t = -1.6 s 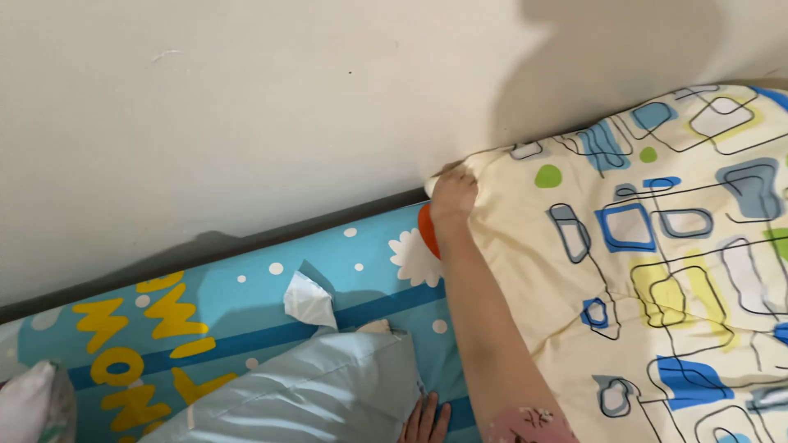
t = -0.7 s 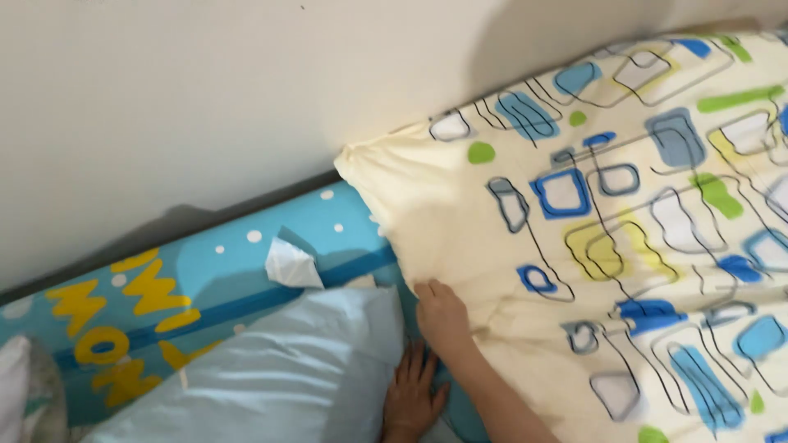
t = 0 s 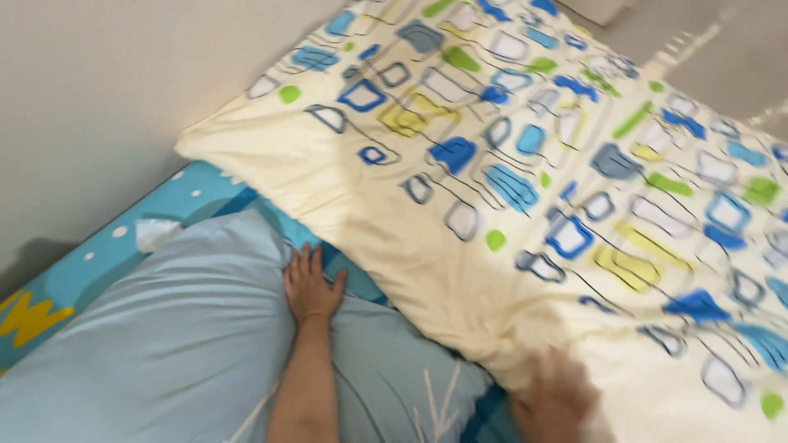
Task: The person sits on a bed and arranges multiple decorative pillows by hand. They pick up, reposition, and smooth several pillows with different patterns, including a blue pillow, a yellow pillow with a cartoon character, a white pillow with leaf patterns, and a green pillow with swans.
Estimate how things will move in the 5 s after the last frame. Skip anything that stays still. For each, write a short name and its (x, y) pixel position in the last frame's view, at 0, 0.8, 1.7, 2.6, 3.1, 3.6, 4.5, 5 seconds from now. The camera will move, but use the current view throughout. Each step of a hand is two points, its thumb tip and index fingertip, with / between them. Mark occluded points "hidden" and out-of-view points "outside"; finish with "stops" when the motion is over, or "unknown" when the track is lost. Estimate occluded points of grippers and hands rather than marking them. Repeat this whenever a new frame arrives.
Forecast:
cream patterned blanket: (560, 178) (629, 309) (681, 300) (634, 309) stops
light blue pillow: (209, 363) (209, 363) (209, 363) (260, 339) (276, 319) outside (424, 413) (454, 354)
left hand: (342, 276)/(314, 252) outside outside/(628, 409) outside outside outside outside outside
right hand: (539, 389)/(541, 354) outside outside (672, 419)/(692, 390) outside outside (572, 406)/(556, 381) (630, 375)/(630, 343)

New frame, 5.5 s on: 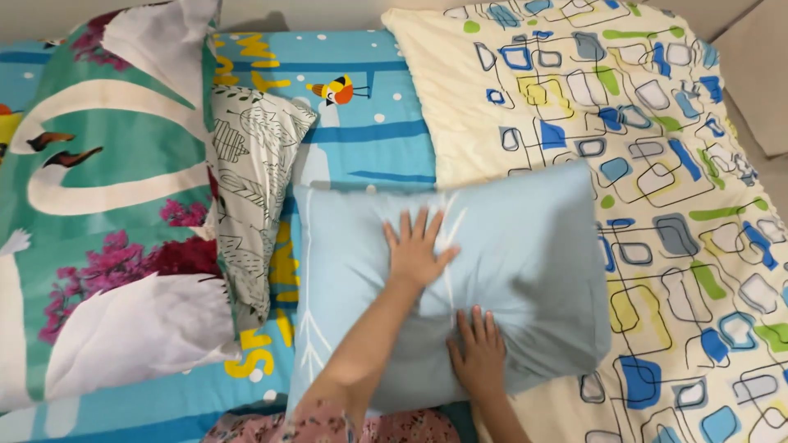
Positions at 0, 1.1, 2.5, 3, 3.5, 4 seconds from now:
light blue pillow: (449, 289) (504, 246) (460, 299) (474, 308) (464, 310) (491, 285)
left hand: (457, 252)/(437, 213) (293, 226)/(298, 211) (484, 305)/(480, 257) (392, 265)/(372, 236) (365, 283)/(339, 226) (339, 246)/(317, 222)
right hand: (449, 346)/(460, 317) (697, 260)/(710, 251) (477, 297)/(501, 279) (538, 323)/(574, 295) (606, 329)/(654, 306) (656, 335)/(644, 347)

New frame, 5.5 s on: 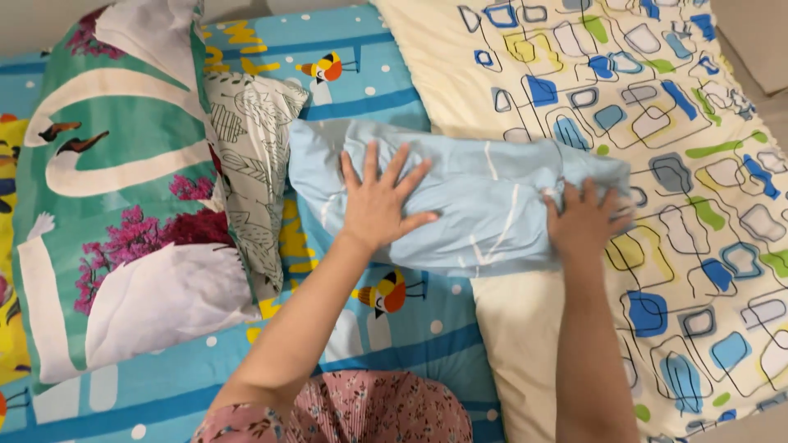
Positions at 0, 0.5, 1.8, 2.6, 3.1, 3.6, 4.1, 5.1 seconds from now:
light blue pillow: (462, 199) (450, 203) (439, 250) (365, 260) stops
green swan pillow: (135, 191) (135, 191) (135, 191) (100, 174) (124, 164) (352, 38) (464, 104) (412, 110)
yellow cartoon pillow: (10, 246) (10, 246) (10, 246) (10, 246) (10, 246) (10, 246) outside (39, 249)
left hand: (424, 217)/(416, 167) (354, 198)/(344, 156) (433, 249)/(426, 210) (127, 246)/(62, 239) (170, 269)/(138, 263) (263, 162)/(206, 134) (71, 315)/(21, 361) (68, 308)/(93, 254)
right hand: (542, 198)/(563, 180) (581, 204)/(622, 187) (475, 220)/(505, 194) (331, 199)/(352, 173) (194, 183)/(197, 167) (416, 123)/(440, 97) (363, 147)/(391, 127) (132, 192)/(97, 171)

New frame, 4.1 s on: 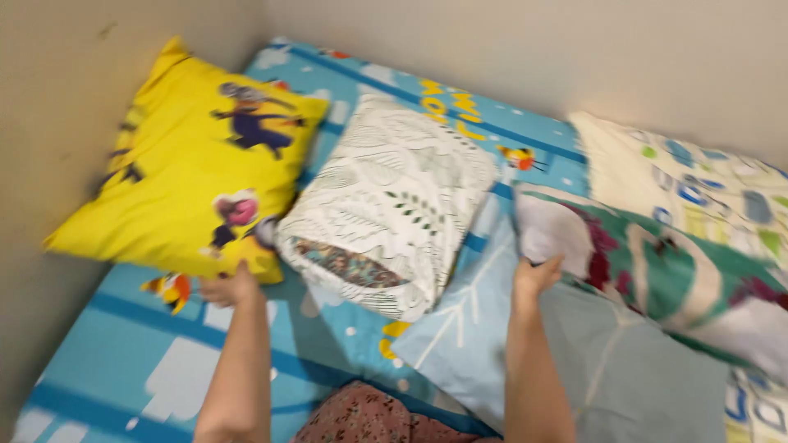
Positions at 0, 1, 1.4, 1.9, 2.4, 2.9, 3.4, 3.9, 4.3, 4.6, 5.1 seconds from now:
light blue pillow: (573, 363) (573, 363) (573, 363) (573, 363) (573, 363) (573, 363) (551, 370) (552, 362) (501, 336) (409, 277) (402, 287)
green swan pillow: (659, 271) (604, 246) stops
yellow cartoon pillow: (197, 166) (307, 210) (691, 211) (727, 336) (695, 324) stops
white leaf-patterned pillow: (388, 203) (388, 203) (388, 203) (365, 208) (377, 187) (731, 254) outside outside outside outside hidden
left hand: (242, 259)/(197, 275) (386, 302)/(406, 267) (559, 339)/(566, 300) (345, 269)/(291, 262) (346, 225)/(330, 213) outside (557, 375)/(571, 331) (462, 310)/(447, 292) (366, 239)/(364, 220) (267, 268)/(234, 245) (397, 216)/(385, 186)
right hand: (528, 251)/(567, 250) (435, 232)/(408, 201) (703, 342)/(700, 312) (587, 315)/(592, 311) (391, 275)/(414, 246) (660, 329)/(639, 298) (672, 389)/(694, 383) (675, 431)/outside (674, 374)/(695, 375) (543, 292)/(564, 277) (447, 286)/(462, 263)

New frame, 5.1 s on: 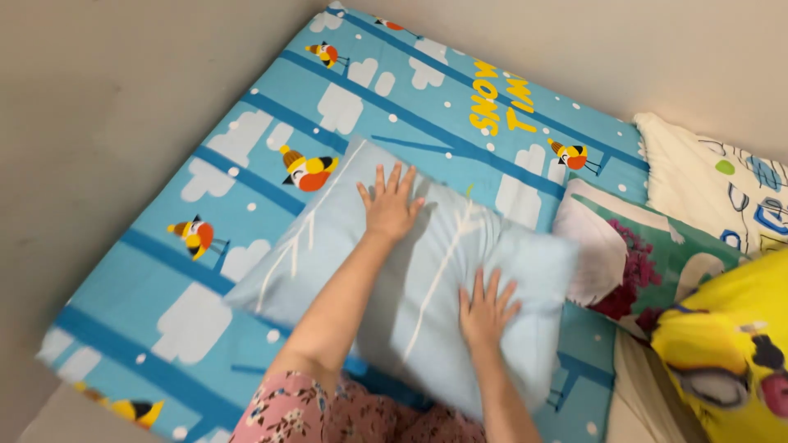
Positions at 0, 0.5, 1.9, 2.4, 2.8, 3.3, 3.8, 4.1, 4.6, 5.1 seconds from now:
light blue pillow: (419, 277) (431, 281) (452, 249) (470, 242) (440, 234) (435, 236) (440, 222) (457, 223) (433, 249) (438, 248)
left hand: (423, 201)/(413, 168) (370, 206)/(331, 186) (437, 216)/(428, 170) (352, 199)/(337, 190) (431, 229)/(413, 185) (416, 283)/(427, 228) (347, 250)/(369, 221) (330, 170)/(352, 144) (400, 211)/(387, 176) (347, 240)/(352, 197)
right hand: (466, 283)/(486, 260) (545, 268)/(588, 278) (480, 251)/(500, 223) (599, 288)/(628, 277) (485, 245)/(518, 215) (473, 249)/(492, 226) (519, 322)/(527, 286) (639, 258)/(646, 235) (477, 265)/(490, 269) (544, 236)/(579, 214)

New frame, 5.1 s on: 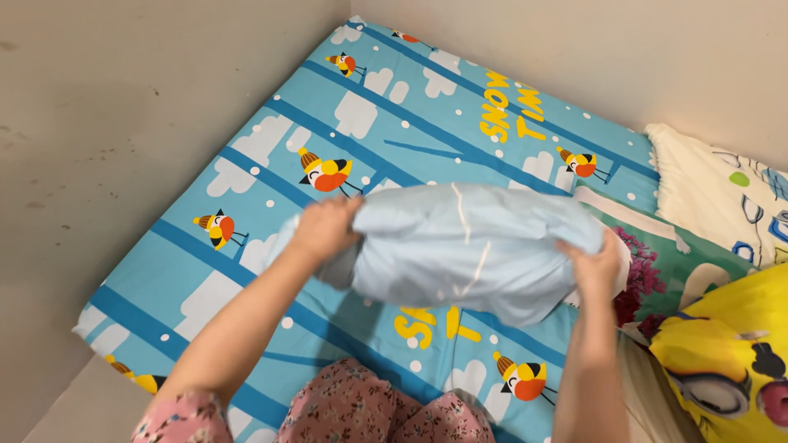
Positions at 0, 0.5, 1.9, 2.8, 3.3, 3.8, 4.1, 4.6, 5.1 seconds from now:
light blue pillow: (449, 249) (431, 243) (297, 240) (329, 157) (318, 160) stops
yellow cartoon pillow: (729, 357) (729, 357) (729, 357) (729, 357) (729, 357) (729, 357) (729, 357) (729, 357) outside
left hand: (362, 238)/(368, 198) (328, 239)/(310, 205) (205, 318)/(191, 326) (246, 246)/(234, 232) (280, 224)/(229, 209) (372, 266)/(352, 229) (498, 290)/(493, 241) (643, 404)/(660, 344) (664, 412)/(642, 341)
right hand: (555, 240)/(591, 219) (561, 270)/(582, 279) (368, 232)/(389, 226) (366, 180)/(370, 173) (312, 277)/(318, 230) (455, 280)/(465, 252) (651, 337)/(698, 313) outside outside

